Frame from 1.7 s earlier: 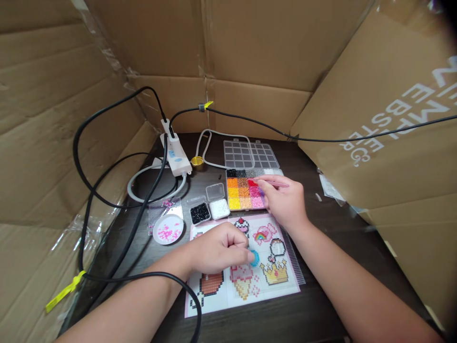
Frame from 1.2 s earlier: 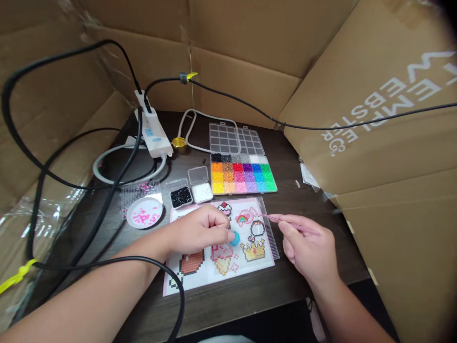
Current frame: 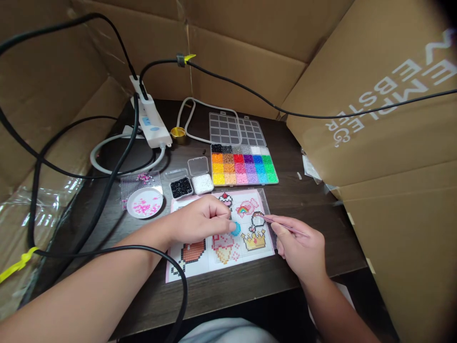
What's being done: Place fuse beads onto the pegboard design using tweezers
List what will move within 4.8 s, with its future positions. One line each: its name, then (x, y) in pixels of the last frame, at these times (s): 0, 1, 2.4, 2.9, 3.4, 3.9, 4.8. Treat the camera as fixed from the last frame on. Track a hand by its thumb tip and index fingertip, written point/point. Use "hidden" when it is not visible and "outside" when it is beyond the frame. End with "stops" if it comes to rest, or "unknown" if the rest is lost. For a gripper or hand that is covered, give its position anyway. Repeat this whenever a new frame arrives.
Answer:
pink tweezers: (284, 225) (286, 225) (285, 226) (287, 193) (246, 159) stops
right hand: (272, 222)/(267, 218) (272, 222)/(268, 217) (272, 223)/(268, 218) (281, 192)/(278, 187) (235, 157)/(233, 157) stops

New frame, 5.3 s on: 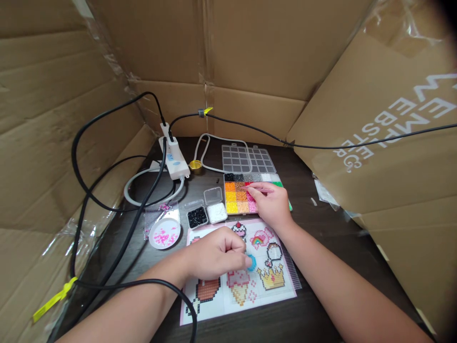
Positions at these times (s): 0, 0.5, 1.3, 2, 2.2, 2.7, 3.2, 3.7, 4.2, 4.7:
pink tweezers: (258, 189) (260, 189) (313, 256) (308, 256) stops
right hand: (247, 187)/(246, 188) (247, 187)/(247, 188) (300, 252)/(294, 248) (295, 255)/(290, 255) (294, 256)/(291, 257) (294, 255)/(290, 255) stops

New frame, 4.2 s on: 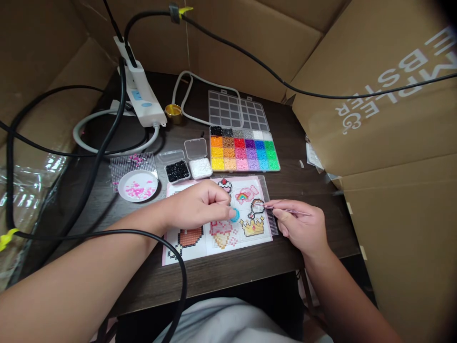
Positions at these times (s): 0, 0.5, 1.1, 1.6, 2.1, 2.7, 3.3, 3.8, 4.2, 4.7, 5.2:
pink tweezers: (285, 210) (284, 210) (285, 210) (285, 211) (285, 211) (285, 210) (289, 144) (246, 142) (246, 145) (247, 143) (284, 182)
right hand: (272, 208)/(268, 206) (272, 208)/(269, 206) (273, 208)/(269, 206) (273, 209)/(270, 208) (272, 210)/(268, 209) (273, 208)/(268, 206) (280, 143)/(276, 141) (236, 140)/(234, 140) (234, 142)/(232, 142) (237, 139)/(235, 140) (272, 179)/(268, 179)

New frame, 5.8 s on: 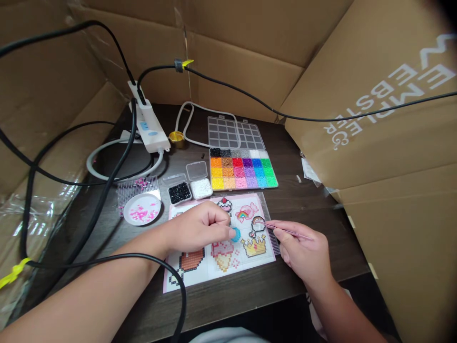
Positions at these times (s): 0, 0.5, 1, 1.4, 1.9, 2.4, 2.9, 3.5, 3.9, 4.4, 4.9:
pink tweezers: (287, 230) (285, 230) (285, 230) (285, 231) (285, 230) (286, 231) (285, 230) (285, 231) (286, 230) (286, 231) (282, 173)
right hand: (273, 228)/(269, 224) (272, 229)/(266, 226) (271, 229)/(266, 224) (271, 228)/(267, 225) (272, 228)/(267, 226) (272, 228)/(268, 224) (273, 228)/(269, 224) (272, 228)/(268, 224) (273, 229)/(269, 226) (273, 228)/(269, 225) (275, 173)/(271, 170)

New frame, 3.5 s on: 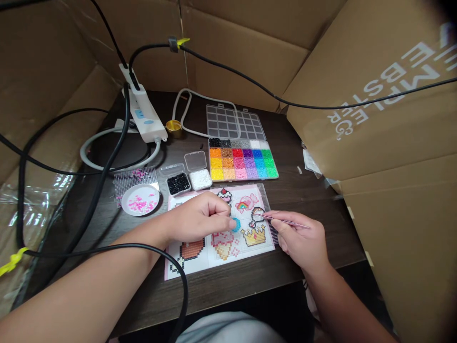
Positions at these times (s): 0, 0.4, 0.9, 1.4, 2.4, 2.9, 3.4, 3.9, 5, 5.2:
pink tweezers: (284, 221) (285, 220) (285, 221) (283, 163) (241, 153) (246, 153) (247, 154) (246, 155) (261, 186) (262, 185)
left hand: (239, 227)/(208, 224) (241, 228)/(207, 223) (240, 227)/(208, 223) (236, 229)/(203, 224) (235, 229)/(203, 225) (235, 229)/(204, 226) (235, 229)/(205, 225) (235, 229)/(205, 227) (231, 191)/(228, 202) (231, 192)/(223, 204)
right hand: (271, 218)/(267, 215) (272, 219)/(268, 216) (272, 218)/(268, 215) (276, 162)/(272, 160) (233, 153)/(228, 151) (238, 151)/(234, 150) (237, 152)/(235, 154) (235, 153)/(235, 155) (253, 193)/(253, 189) (254, 192)/(254, 188)

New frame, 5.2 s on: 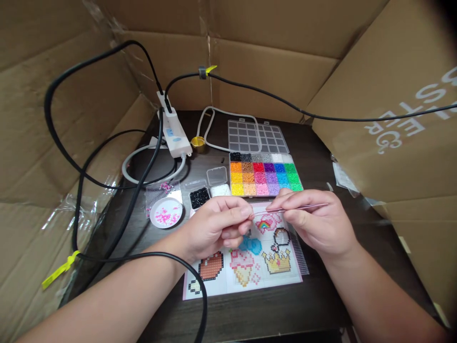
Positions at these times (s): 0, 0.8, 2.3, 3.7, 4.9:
pink tweezers: (291, 209) (299, 213) (293, 215) (316, 245) (307, 182)
left hand: (255, 213)/(246, 225) (225, 178)/(264, 203) (209, 171)/(267, 198) (250, 252)/(232, 252) (241, 244)/(223, 246)
right hand: (282, 215)/(281, 211) (279, 215)/(281, 211) (278, 216)/(278, 217) (302, 240)/(296, 240) (294, 184)/(288, 179)

